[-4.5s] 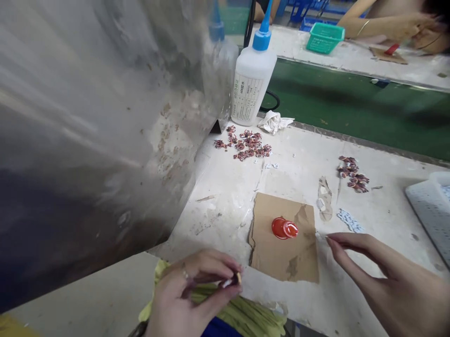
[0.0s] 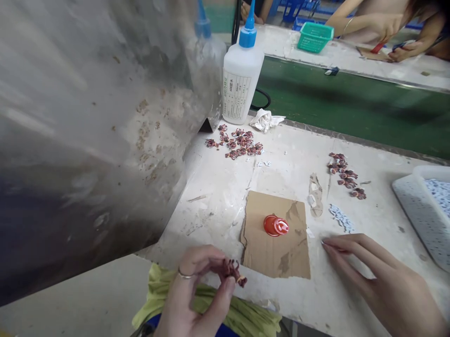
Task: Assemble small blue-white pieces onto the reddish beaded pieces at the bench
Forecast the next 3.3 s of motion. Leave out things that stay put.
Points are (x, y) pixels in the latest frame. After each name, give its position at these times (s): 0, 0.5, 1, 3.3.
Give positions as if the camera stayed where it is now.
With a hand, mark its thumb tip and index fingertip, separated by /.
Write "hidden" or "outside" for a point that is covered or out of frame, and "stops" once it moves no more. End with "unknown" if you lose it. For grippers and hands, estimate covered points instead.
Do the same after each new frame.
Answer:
reddish beaded piece: (234, 271) (240, 259) (239, 253) hidden
small blue-white piece: (322, 241) (314, 235) (288, 227) hidden
left hand: (222, 274)/(226, 262) (238, 261)/(251, 258) (227, 260)/(245, 242) unknown
right hand: (331, 255)/(328, 247) (323, 244)/(322, 238) (302, 234)/(292, 232) (344, 189)/(365, 170)

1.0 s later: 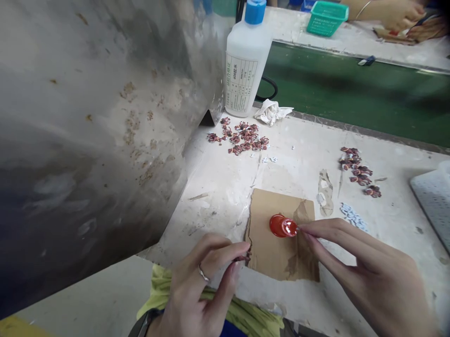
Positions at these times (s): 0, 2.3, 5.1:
right hand: (312, 236)/(300, 234) (356, 186)/(380, 166) (378, 187)/(391, 204)

